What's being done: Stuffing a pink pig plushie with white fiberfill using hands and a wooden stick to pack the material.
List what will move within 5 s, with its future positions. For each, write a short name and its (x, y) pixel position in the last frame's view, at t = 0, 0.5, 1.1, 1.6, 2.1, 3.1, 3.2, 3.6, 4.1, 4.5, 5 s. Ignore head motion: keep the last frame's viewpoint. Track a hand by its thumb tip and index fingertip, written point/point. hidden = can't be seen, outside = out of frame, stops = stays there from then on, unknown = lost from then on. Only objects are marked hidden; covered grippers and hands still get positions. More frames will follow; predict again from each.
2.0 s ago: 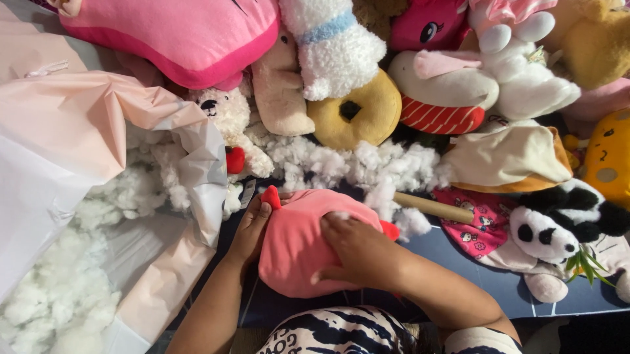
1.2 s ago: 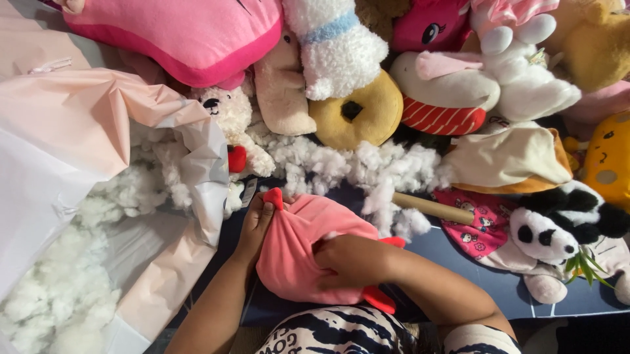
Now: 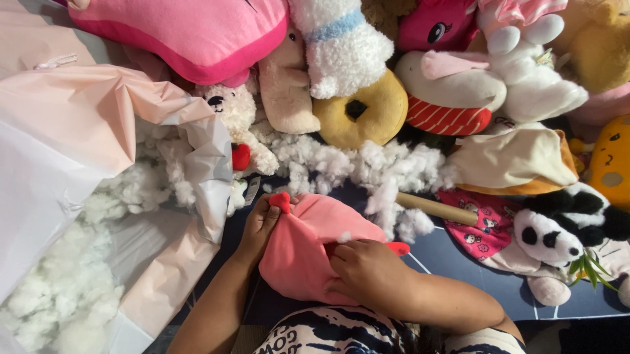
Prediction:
white fiberfill clump: (384, 202) (384, 202) (384, 202) (384, 202) (385, 201) (361, 216) (355, 220) (348, 235) (350, 236) (351, 236) (340, 233)
right hand: (321, 288)/(344, 273) (344, 235)/(329, 231) (322, 229)/(326, 239) (392, 210)/(381, 176) (392, 191)/(379, 180) (327, 258)/(326, 249) (315, 261)/(311, 254) (360, 253)/(340, 216) (321, 254)/(320, 255) (364, 242)/(344, 214) (313, 238)/(308, 234)

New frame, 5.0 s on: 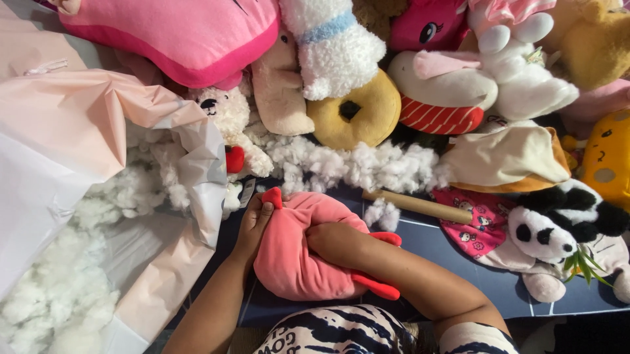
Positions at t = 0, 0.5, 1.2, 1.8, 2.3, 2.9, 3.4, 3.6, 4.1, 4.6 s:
left hand: (268, 200)/(278, 207) (265, 198)/(277, 206) (266, 201)/(276, 208) (271, 207)/(281, 214) (279, 220)/(286, 206) (282, 214)/(287, 213) (283, 228)/(289, 207) (281, 216)/(287, 202) (295, 246)/(295, 208) (286, 214)/(292, 203)
right hand: (308, 239)/(304, 235) (331, 253)/(310, 250) (318, 250)/(319, 254) (365, 231)/(376, 232) (317, 260)/(320, 245) (295, 266)/(304, 217) (313, 224)/(306, 213) (317, 217)/(312, 214) (347, 209)/(341, 186) (369, 215)/(357, 215)

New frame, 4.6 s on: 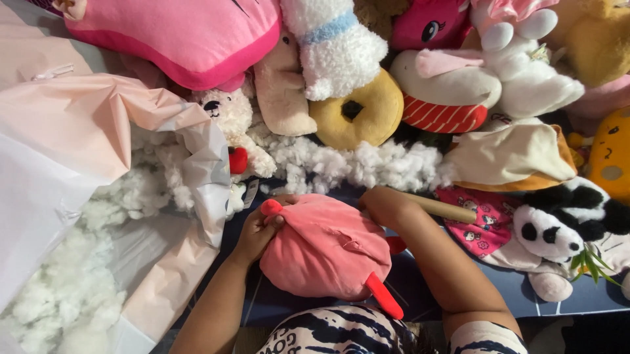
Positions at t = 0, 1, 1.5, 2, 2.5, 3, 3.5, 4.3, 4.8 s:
white fiberfill clump: hidden (419, 165) (419, 165) (419, 165) (419, 165) (388, 168) (385, 175) (315, 222) (312, 228)
left hand: (289, 214)/(295, 204) (281, 209)/(286, 216) (287, 210)/(293, 212) (285, 206)/(293, 208) (280, 202)/(292, 207) (279, 204)/(291, 212) (277, 203)/(289, 212) (282, 209)/(289, 206) (277, 205)/(287, 212)
right hand: (372, 214)/(360, 215) (323, 234)/(318, 223) (329, 242)/(318, 245) (330, 248)/(318, 233) (361, 197)/(365, 172) (399, 170)/(394, 169) (406, 196)/(385, 175) (320, 231)/(323, 237) (324, 248)/(310, 231)

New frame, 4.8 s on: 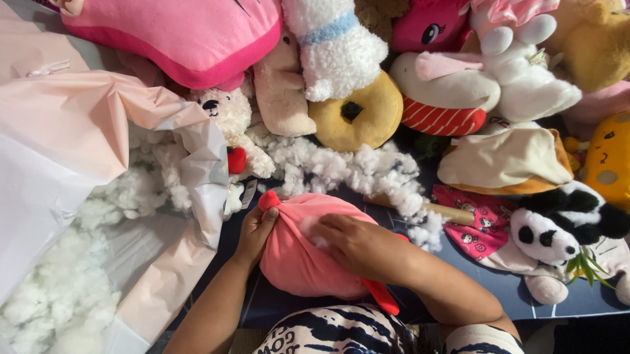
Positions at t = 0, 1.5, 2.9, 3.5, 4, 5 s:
small white fiberfill tuft: (426, 232) (426, 232) (426, 232) (426, 232) (426, 232) (314, 230)
left hand: (277, 205)/(286, 212) (275, 225)/(272, 218) (279, 225)/(277, 198) (274, 211)/(277, 201) (275, 211)/(280, 201) (275, 213)/(282, 201)
right hand: (324, 249)/(310, 232) (320, 274)/(317, 230) (315, 236)/(337, 227) (368, 200)/(367, 188) (411, 236)/(424, 197) (333, 251)/(310, 237)

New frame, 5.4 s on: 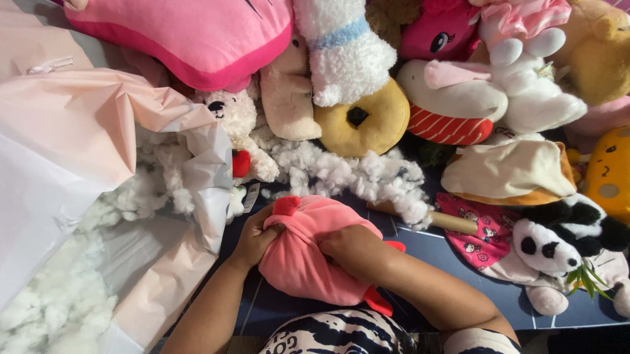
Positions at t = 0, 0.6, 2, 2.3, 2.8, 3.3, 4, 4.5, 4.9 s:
pink pig plushie: (319, 250) (316, 246) (317, 244) (317, 244) (315, 254) (306, 247) stops
white fiberfill clump: hidden (409, 198) (409, 198) (409, 198) (409, 198) (409, 198) (391, 188) (329, 213) (321, 217)
left hand: (284, 219)/(291, 205) (282, 213)/(285, 200) (282, 212)/(287, 201) (279, 213)/(284, 203) (274, 215)/(279, 204) (266, 207)/(268, 192) (268, 209)/(273, 197) stops
right hand: (329, 256)/(324, 256) (331, 299)/(334, 259) (334, 295)/(326, 245) (314, 285)/(327, 250) (339, 289)/(344, 243) (315, 247)/(325, 218) (411, 193)/(403, 179) (338, 237)/(328, 226) (323, 248)/(319, 247)

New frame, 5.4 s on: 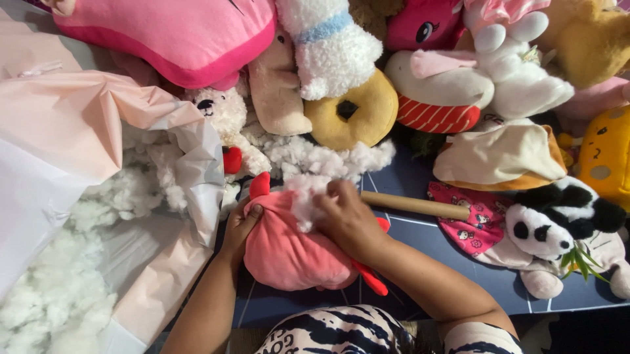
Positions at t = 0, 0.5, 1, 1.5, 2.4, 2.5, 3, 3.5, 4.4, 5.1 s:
pink pig plushie: (300, 242) (301, 242) (302, 245) (307, 246) stops
white fiberfill clump: (308, 200) (304, 199) (314, 207) (311, 205) (321, 195) (305, 191) (325, 220) hidden hidden (330, 229)
left hand: (260, 205)/(268, 196) (260, 207)/(267, 196) (263, 209)/(270, 197) (272, 213)/(278, 202) (270, 208)/(281, 197) (268, 209)/(277, 199) stops
right hand: (311, 218)/(315, 203) (300, 256)/(296, 235) (301, 267)/(322, 249) (313, 233)/(313, 229) (314, 229)/(307, 206) (312, 233)/(305, 209) (335, 230)/(322, 218) (322, 243)/(317, 243) (304, 245)/(314, 249) (348, 188)/(342, 186)

